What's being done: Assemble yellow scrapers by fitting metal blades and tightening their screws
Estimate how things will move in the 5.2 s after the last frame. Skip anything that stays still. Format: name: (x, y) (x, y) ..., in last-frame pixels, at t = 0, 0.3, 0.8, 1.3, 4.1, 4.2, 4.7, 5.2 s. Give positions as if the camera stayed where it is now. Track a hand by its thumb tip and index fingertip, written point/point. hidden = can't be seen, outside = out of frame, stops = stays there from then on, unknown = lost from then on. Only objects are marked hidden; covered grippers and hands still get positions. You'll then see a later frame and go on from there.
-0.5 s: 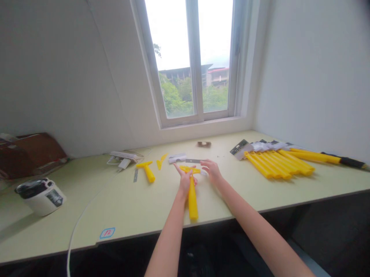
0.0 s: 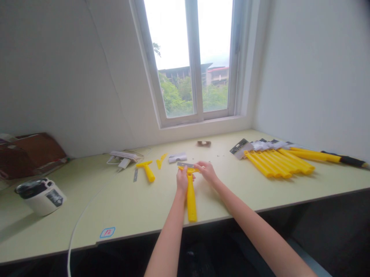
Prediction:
yellow scraper handle: (191, 196) (190, 197) (190, 198) (192, 197) (180, 197) (180, 197) (191, 197) (190, 197)
metal scraper blade: (186, 164) (185, 165) (186, 167) (185, 166) (177, 168) (178, 168) (184, 168) (179, 168)
yellow plastic clamp plate: (159, 164) (159, 164) (159, 164) (159, 164) (189, 182) (193, 178) (187, 164) (184, 166)
left hand: (187, 166)/(188, 168) (186, 166)/(187, 168) (183, 166)/(184, 169) (183, 166)/(185, 169) (176, 167)/(179, 172) (177, 168)/(179, 172) (185, 168)/(187, 172) (184, 167)/(186, 171)
right hand: (195, 165)/(194, 168) (195, 165)/(195, 171) (194, 166)/(194, 170) (195, 167)/(195, 170) (185, 177)/(182, 178) (191, 173)/(188, 175) (191, 164)/(191, 163) (189, 167)/(186, 170)

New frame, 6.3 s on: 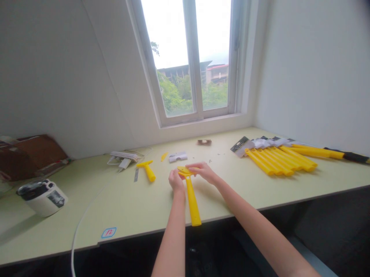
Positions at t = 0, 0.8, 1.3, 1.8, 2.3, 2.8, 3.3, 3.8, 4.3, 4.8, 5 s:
yellow plastic clamp plate: (184, 171) (182, 172) (181, 173) (182, 173) (189, 166) (186, 168) (186, 169) (189, 168) (190, 169) (194, 171) (195, 172)
right hand: (190, 170)/(185, 167) (188, 171)/(183, 169) (187, 173)/(183, 170) (187, 174)/(183, 171) (192, 167)/(189, 164) (192, 166)/(188, 166) (192, 169)/(187, 167) (209, 157)/(205, 155) (212, 159)/(209, 159) (204, 162)/(202, 163) (194, 166)/(192, 167)

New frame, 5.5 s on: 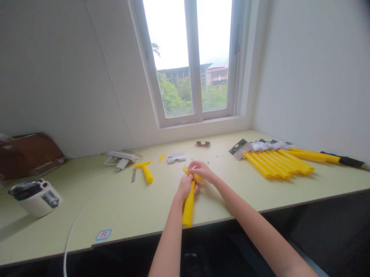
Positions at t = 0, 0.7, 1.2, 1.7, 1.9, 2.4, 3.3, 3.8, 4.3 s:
right hand: (190, 171)/(189, 171) (211, 159)/(208, 160) (211, 162)/(210, 162) (204, 162)/(203, 162) (196, 171)/(196, 171) (195, 173)/(194, 172) (197, 174)/(194, 173) (197, 174)/(195, 173) (196, 173)/(193, 169)

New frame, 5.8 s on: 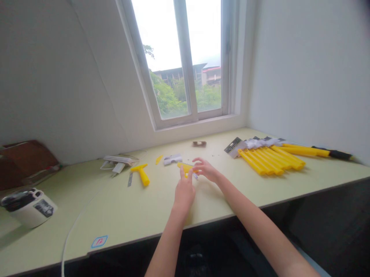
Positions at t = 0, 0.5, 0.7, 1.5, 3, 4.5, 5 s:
yellow scraper handle: (186, 175) (186, 174) (186, 174) hidden (182, 192) (179, 187) (181, 190)
small clear-handled screwdriver: (194, 175) (194, 175) (194, 175) (194, 175) hidden (194, 163) (193, 160)
right hand: (194, 169)/(193, 162) (193, 168)/(192, 162) (192, 168)/(192, 163) (205, 157)/(203, 158) (189, 166)/(189, 168) (199, 157)/(199, 158) (198, 157)/(197, 156)

